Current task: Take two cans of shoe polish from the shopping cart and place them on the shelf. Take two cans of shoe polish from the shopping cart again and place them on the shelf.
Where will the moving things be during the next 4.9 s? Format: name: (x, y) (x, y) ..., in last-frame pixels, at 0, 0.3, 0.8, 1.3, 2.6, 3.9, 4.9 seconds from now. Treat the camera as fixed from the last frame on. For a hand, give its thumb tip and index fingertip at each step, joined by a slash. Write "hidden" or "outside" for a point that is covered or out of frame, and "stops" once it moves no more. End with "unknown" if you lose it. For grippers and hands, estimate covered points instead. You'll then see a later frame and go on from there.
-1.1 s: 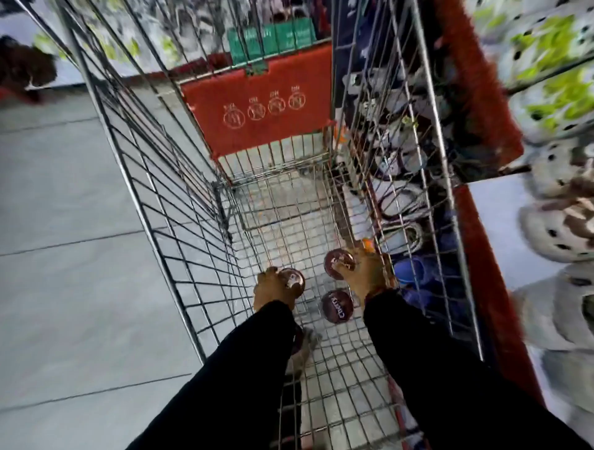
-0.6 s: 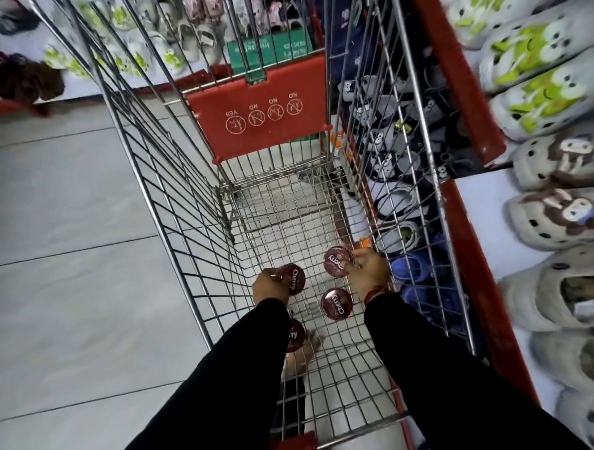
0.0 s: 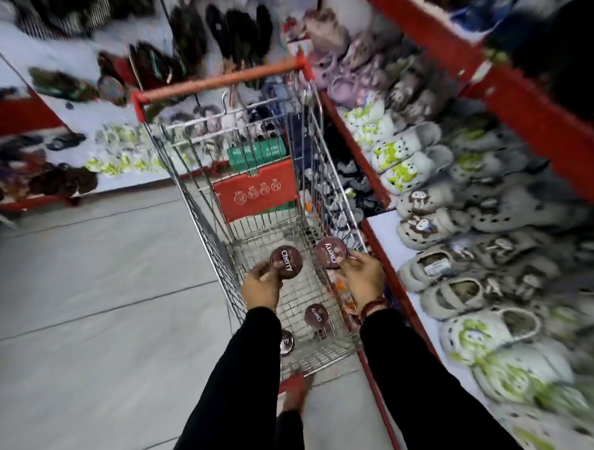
round maroon Cherry shoe polish tin: (287, 262) (337, 225) outside outside hidden hidden hidden
round maroon Cherry shoe polish tin: (330, 252) (412, 224) outside hidden hidden hidden hidden
round maroon Cherry shoe polish tin: (285, 341) hidden hidden hidden hidden hidden (290, 325)
left hand: (282, 261)/(276, 266) (329, 225)/(319, 220) outside outside unknown
right hand: (341, 262)/(347, 254) (422, 240)/(430, 226) outside unknown

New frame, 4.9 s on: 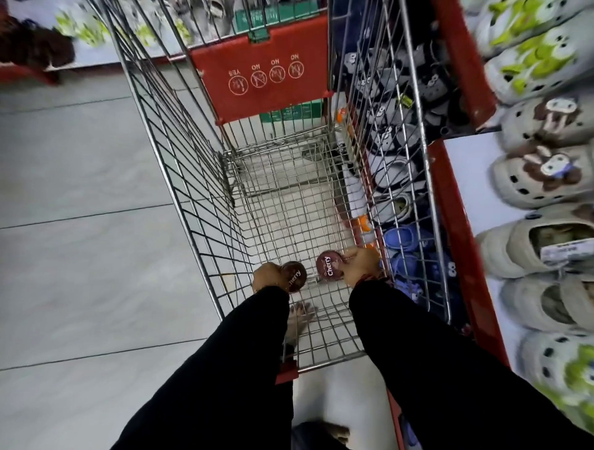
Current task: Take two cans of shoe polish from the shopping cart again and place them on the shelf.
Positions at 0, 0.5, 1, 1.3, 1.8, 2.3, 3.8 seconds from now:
round maroon Cherry shoe polish tin: (293, 276) (306, 226) (551, 117) hidden hidden hidden hidden
round maroon Cherry shoe polish tin: (330, 265) (353, 228) outside hidden hidden hidden hidden
left hand: (288, 272)/(281, 278) (295, 231)/(291, 235) (512, 126)/(423, 132) unknown
right hand: (333, 265)/(343, 261) (361, 239)/(366, 238) unknown

